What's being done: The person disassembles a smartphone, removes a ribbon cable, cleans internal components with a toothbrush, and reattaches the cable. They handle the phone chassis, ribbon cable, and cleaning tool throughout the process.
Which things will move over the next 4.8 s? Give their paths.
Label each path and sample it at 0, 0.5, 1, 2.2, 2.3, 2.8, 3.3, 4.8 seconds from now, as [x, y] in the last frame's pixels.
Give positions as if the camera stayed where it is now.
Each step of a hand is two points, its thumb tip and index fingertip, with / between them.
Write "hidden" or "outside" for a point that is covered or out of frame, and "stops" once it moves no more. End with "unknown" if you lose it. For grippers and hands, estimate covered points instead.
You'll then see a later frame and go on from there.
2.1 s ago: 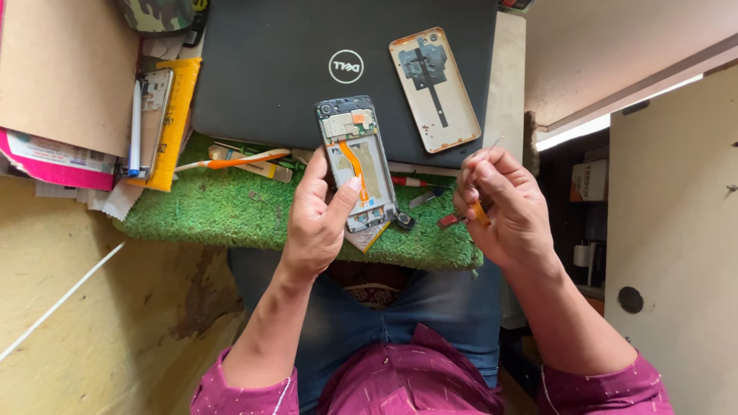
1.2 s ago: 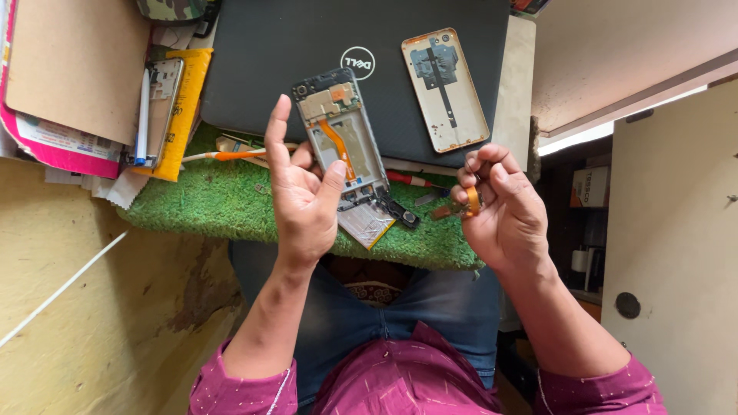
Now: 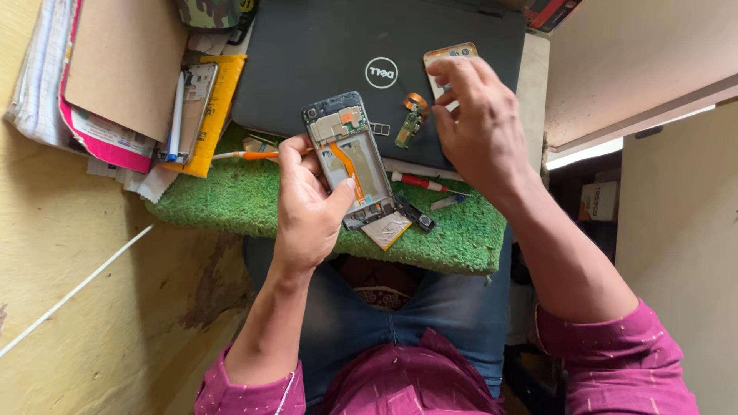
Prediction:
open smartphone chassis: [349, 160] [343, 188] [347, 183] [320, 183] stops
black speaker module: [415, 214] [416, 214] [414, 204] [337, 242] [339, 237] [348, 208] [362, 173] [387, 179]
orange and white toothbrush: [254, 154] [254, 154] [254, 154] [207, 149] [213, 148] [207, 75] [480, 146] [446, 241]
left hand: [351, 178]/[323, 132] [351, 205]/[277, 140] [365, 201]/[283, 139] [371, 235]/[368, 217] [372, 236]/[369, 217] [375, 216]/[372, 197] [355, 199]/[377, 171] [375, 223]/[373, 207]
right hand: [440, 105]/[434, 70] [420, 228]/[430, 210] [434, 223]/[436, 210] [232, 168]/[225, 136] [229, 141]/[236, 134] [257, 78]/[265, 60] [498, 182]/[497, 152] [473, 249]/[465, 224]

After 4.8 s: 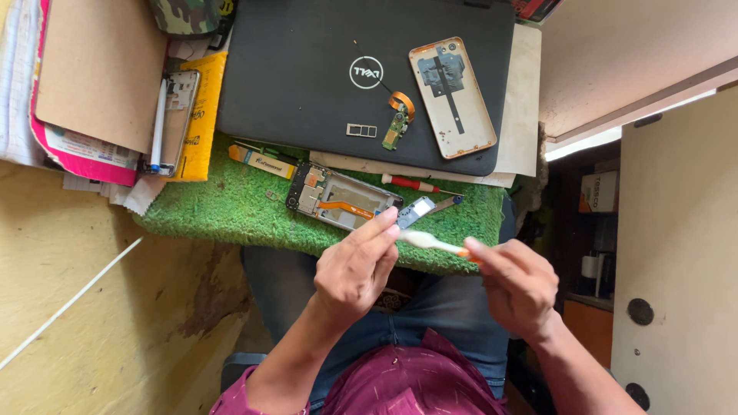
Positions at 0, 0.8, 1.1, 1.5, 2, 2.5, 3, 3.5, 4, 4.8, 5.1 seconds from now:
open smartphone chassis: [344, 197] [344, 197] [344, 197] [344, 197] [344, 197] [344, 197] [344, 197] [344, 197] [344, 197] [358, 215] [355, 217]
black speaker module: [412, 213] [413, 225] [421, 212] [413, 211] [403, 210] [406, 210] [413, 213] [338, 151] [319, 121] stops
orange and white toothbrush: [455, 249] [465, 227] [446, 254] [442, 245] [477, 209] [440, 247] [485, 204] [496, 204] [484, 208] [439, 242] [444, 221]
left hand: [394, 237]/[393, 225] [393, 246]/[400, 235] [398, 233]/[394, 221] [390, 234]/[386, 227] [387, 231]/[381, 226] [387, 231]/[384, 225] [393, 233]/[389, 228] [319, 170]/[314, 162] [309, 135]/[294, 131] [357, 250]/[370, 185] [357, 251]/[370, 190]
right hand: [481, 257]/[473, 236] [492, 244]/[478, 220] [468, 261]/[457, 244] [470, 253]/[456, 235] [501, 229]/[491, 206] [471, 252]/[454, 239] [509, 220]/[499, 198] [510, 217]/[509, 197] [500, 220]/[498, 199] [471, 253]/[442, 234] [477, 230]/[450, 212]

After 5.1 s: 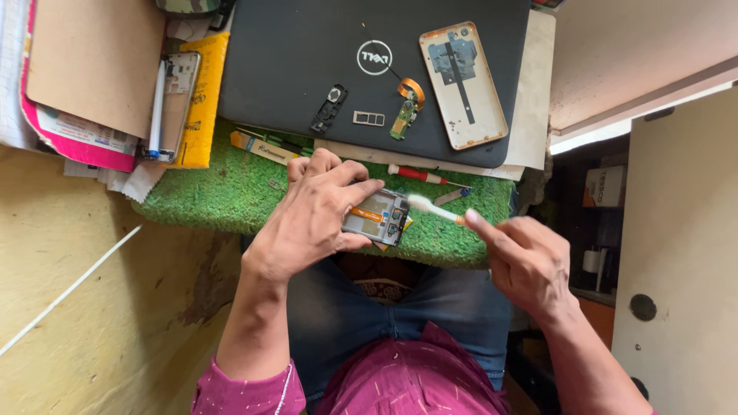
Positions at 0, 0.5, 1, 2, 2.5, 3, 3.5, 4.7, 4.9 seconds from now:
open smartphone chassis: [364, 212] [362, 214] [360, 215] [357, 222] [384, 225] [387, 223] [392, 221] stops
orange and white toothbrush: [459, 219] [445, 233] [441, 245] [413, 195] stops
small metal scraper blade: [451, 196] [451, 196] [451, 196] hidden hidden [419, 249] [414, 251] stops
left hand: [366, 248]/[382, 184] [364, 247]/[377, 186] [362, 248]/[375, 187] [360, 256]/[374, 189] [382, 255]/[400, 195] [384, 254]/[400, 196] [387, 253]/[403, 194] stops
right hand: [492, 229]/[466, 209] [477, 240]/[449, 225] [469, 254]/[440, 235] [448, 223]/[425, 203] [453, 204]/[446, 192] [426, 256]/[426, 243] [421, 252]/[417, 242] stops

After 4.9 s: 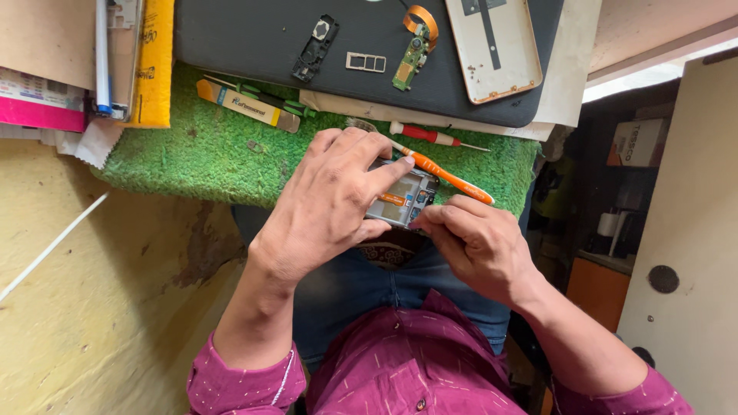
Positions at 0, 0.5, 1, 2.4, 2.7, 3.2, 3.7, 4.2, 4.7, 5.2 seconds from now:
right hand: [427, 229]/[421, 222] [428, 227]/[423, 218] [432, 223]/[429, 216] [429, 219]/[424, 214] [433, 213]/[426, 208] [426, 214]/[424, 210] [430, 218]/[423, 211] [440, 220]/[425, 211] [435, 214]/[427, 211] [436, 215]/[428, 210]

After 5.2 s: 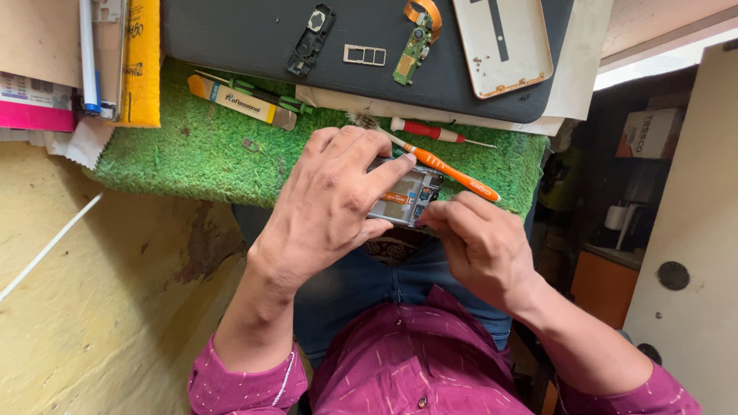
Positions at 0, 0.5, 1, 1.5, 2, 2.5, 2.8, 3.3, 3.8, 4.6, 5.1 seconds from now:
right hand: [438, 220]/[431, 216] [436, 224]/[430, 218] [451, 220]/[446, 208] [437, 246]/[430, 235] [429, 245]/[425, 237] [431, 238]/[425, 229] [429, 240]/[427, 234] [429, 230]/[424, 221] [427, 229]/[422, 219] [429, 237]/[424, 227] [427, 234]/[424, 227]

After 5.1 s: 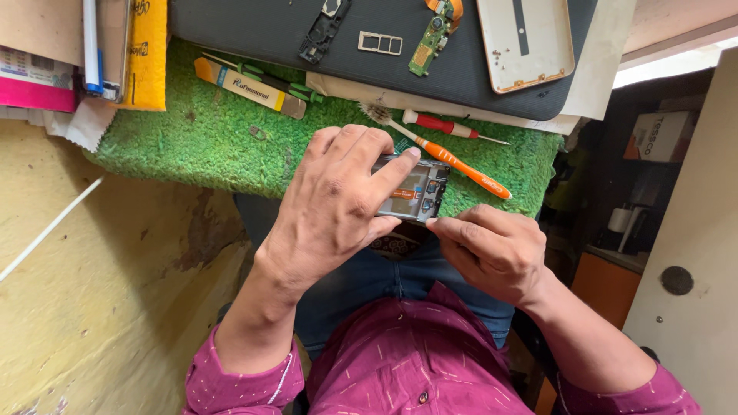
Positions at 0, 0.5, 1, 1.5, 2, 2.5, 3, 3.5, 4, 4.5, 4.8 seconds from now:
open smartphone chassis: [402, 191] [402, 192] [400, 192] [399, 192] [396, 199] [386, 197] [378, 193] stops
orange and white toothbrush: [439, 152] [439, 152] [439, 152] [439, 152] [436, 159] [488, 176] [468, 223] [482, 223] [479, 216] [465, 224] [468, 227]
left hand: [395, 223]/[412, 152] [394, 224]/[411, 150] [396, 224]/[411, 153] [393, 226]/[410, 153] [391, 234]/[410, 159] [381, 230]/[397, 159] [375, 225]/[388, 153] stops
right hand: [436, 230]/[434, 222] [435, 231]/[433, 221] [439, 225]/[432, 216] [455, 211]/[447, 202] [483, 159]/[497, 138] [521, 185]/[522, 173] [518, 233]/[476, 213] [537, 229]/[493, 209] [534, 219]/[493, 204] [522, 229]/[476, 213] [525, 230]/[479, 215]

